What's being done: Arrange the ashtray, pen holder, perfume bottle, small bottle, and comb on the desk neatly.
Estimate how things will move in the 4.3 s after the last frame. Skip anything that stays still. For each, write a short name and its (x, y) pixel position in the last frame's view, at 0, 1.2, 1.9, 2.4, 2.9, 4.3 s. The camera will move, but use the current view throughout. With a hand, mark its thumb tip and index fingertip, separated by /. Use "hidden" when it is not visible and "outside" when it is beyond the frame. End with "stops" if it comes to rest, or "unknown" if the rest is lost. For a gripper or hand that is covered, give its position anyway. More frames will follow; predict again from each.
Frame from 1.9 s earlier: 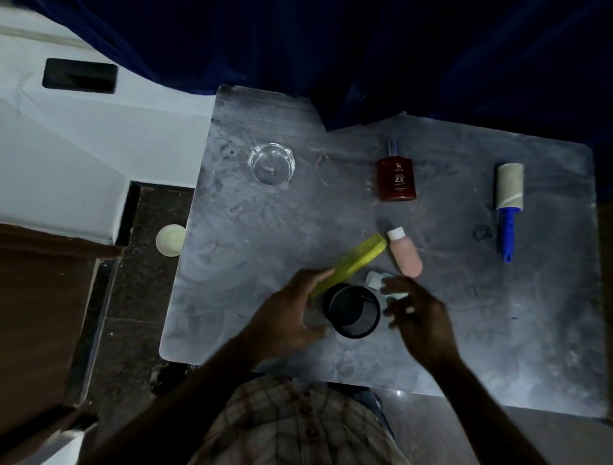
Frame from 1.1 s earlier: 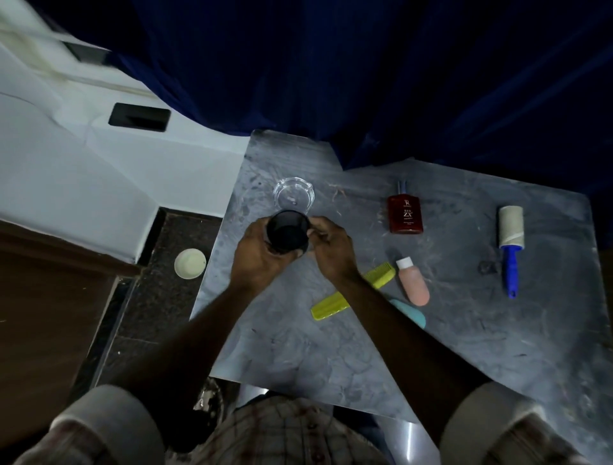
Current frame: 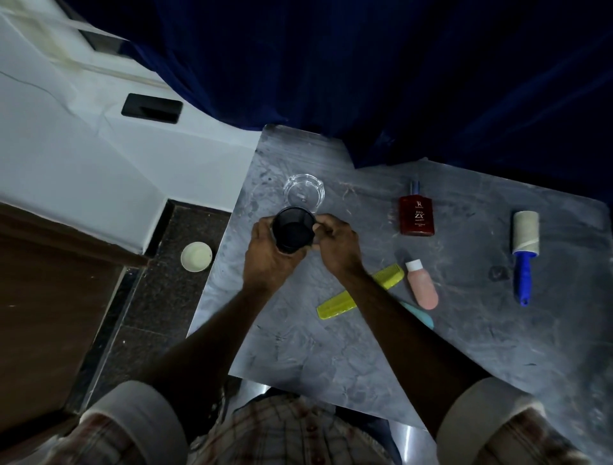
red perfume bottle: (416, 213) (417, 213) (359, 192) (348, 187) stops
left hand: (309, 249)/(276, 222) (407, 226)/(406, 217) (352, 213)/(340, 196) (346, 208)/(332, 193) (349, 204)/(333, 190) (360, 232)/(343, 208)
right hand: (316, 226)/(311, 220) (419, 230)/(428, 223) (358, 204)/(365, 187) (348, 198)/(355, 183) (347, 200)/(356, 185) (386, 214)/(384, 203)

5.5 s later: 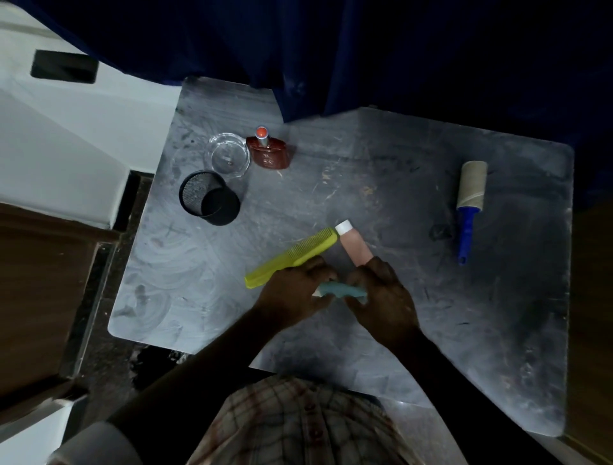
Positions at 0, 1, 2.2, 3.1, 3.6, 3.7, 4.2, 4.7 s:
small light blue bottle: (341, 290) (266, 174) (262, 178) stops
small pink bottle: (354, 244) (354, 244) (354, 244) (354, 244) (353, 246) (353, 243) (315, 233) (267, 220)
left hand: (334, 293)/(333, 272) (269, 183)/(259, 172) (264, 182)/(257, 173) (302, 252)/(303, 232) (348, 254)/(345, 246) (343, 251)/(343, 244) (295, 240)/(297, 234) (266, 228)/(251, 216)
right hand: (346, 294)/(354, 288) (273, 179)/(274, 168) (270, 184)/(270, 171) (345, 222)/(346, 204) (357, 251)/(365, 250) (357, 252)/(365, 251) (333, 233)/(325, 227) (272, 230)/(277, 207)

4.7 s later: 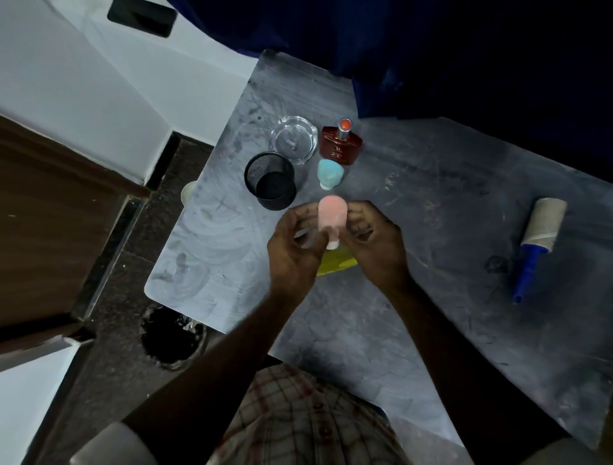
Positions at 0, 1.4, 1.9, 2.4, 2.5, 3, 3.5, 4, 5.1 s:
small pink bottle: (332, 218) (316, 204) stops
yellow comb: (336, 261) (336, 261) (336, 261) (336, 261) (336, 261) (344, 261) (376, 243) (362, 201) (356, 200)
left hand: (330, 226)/(315, 209) (317, 225)/(300, 196) (316, 229)/(299, 200) (303, 250)/(295, 219) (307, 268)/(303, 239) (307, 283)/(302, 264) (347, 277)/(340, 270) (343, 253)/(336, 234) (337, 247)/(336, 233)
right hand: (334, 228)/(343, 206) (326, 208)/(330, 195) (326, 210)/(331, 190) (359, 228)/(364, 202) (374, 237)/(375, 211) (391, 258)/(392, 239) (400, 238)/(418, 223) (383, 190)/(387, 174) (376, 179)/(379, 164)

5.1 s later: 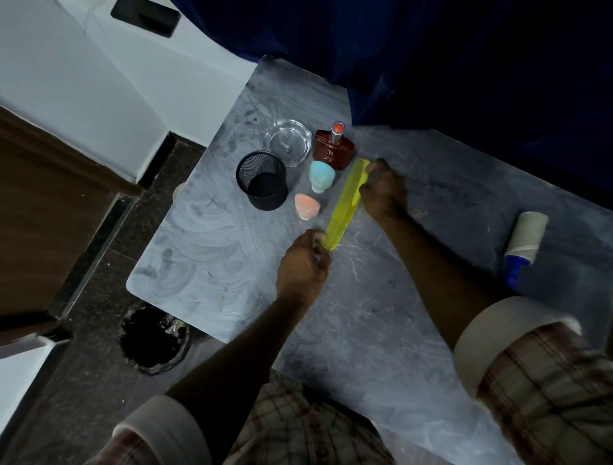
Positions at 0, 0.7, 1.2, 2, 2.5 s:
lint roller with blue handle: (519, 257) (519, 257) (519, 257) (504, 252) (438, 228)
left hand: (325, 249)/(325, 235) (333, 250)/(323, 236) (434, 296)/(445, 282) (474, 296)/(483, 277) (420, 276)/(424, 255)
right hand: (366, 185)/(370, 171) (382, 189)/(400, 174) (516, 293)/(525, 288) (502, 275)/(501, 276) (433, 253)/(433, 255)

